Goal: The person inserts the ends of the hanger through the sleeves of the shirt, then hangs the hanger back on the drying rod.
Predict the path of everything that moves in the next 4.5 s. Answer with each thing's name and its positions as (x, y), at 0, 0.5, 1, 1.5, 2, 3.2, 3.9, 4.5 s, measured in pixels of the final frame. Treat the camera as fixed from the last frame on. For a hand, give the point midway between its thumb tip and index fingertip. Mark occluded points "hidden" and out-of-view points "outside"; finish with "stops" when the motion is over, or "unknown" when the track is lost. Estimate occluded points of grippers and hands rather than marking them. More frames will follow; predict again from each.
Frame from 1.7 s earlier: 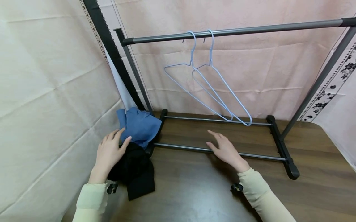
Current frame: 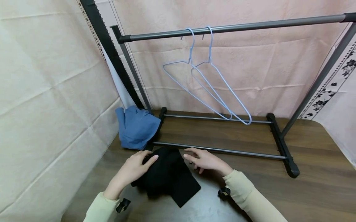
black shirt: (166, 173) (195, 171) (206, 170) (205, 170) (201, 158) (202, 132) (207, 132) (201, 162)
left hand: (153, 154) (181, 150) (187, 160) (180, 160) (169, 147) (151, 100) (147, 80) (164, 118)
right hand: (183, 153) (201, 152) (218, 158) (222, 158) (238, 144) (277, 112) (303, 94) (261, 131)

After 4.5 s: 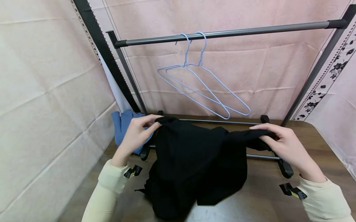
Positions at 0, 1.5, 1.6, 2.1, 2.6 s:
left hand: (160, 120) (175, 156) (175, 155) (175, 156) (169, 154)
right hand: (254, 132) (221, 167) (222, 168) (222, 171) (227, 167)

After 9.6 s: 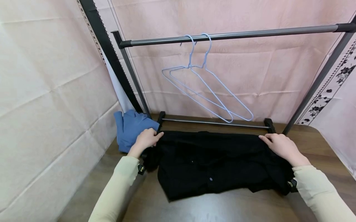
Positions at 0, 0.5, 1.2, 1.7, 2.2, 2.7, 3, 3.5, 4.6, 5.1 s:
black shirt: (214, 162) (212, 163) (209, 166) (208, 168) (209, 166) stops
left hand: (158, 139) (161, 126) (188, 146) (193, 142) (196, 132) (189, 131) (187, 131) (192, 144) (188, 137) (183, 129)
right hand: (260, 140) (255, 136) (212, 157) (214, 148) (216, 129) (223, 133) (224, 140) (228, 135) (230, 138) (220, 133)

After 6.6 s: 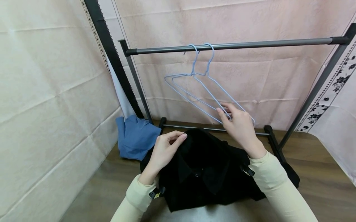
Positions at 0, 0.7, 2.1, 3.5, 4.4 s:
light blue wire hanger: (196, 93) (196, 93) (201, 85) (278, 128) hidden
right hand: (218, 107) (216, 104) (232, 103) (331, 141) unknown

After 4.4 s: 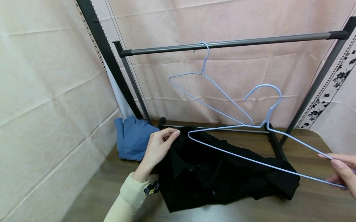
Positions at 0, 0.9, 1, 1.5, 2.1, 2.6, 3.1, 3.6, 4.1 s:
black shirt: (210, 171) (212, 172) (212, 172) (212, 171) (208, 164) (201, 162) (202, 164) (202, 165) (202, 167)
light blue wire hanger: hidden (228, 147) (224, 147) (212, 147) (220, 143) (223, 142) (226, 143) (229, 144) (219, 147)
left hand: (177, 132) (185, 131) (187, 130) (198, 128) (198, 135) (157, 112) (157, 114) (158, 114) (166, 111)

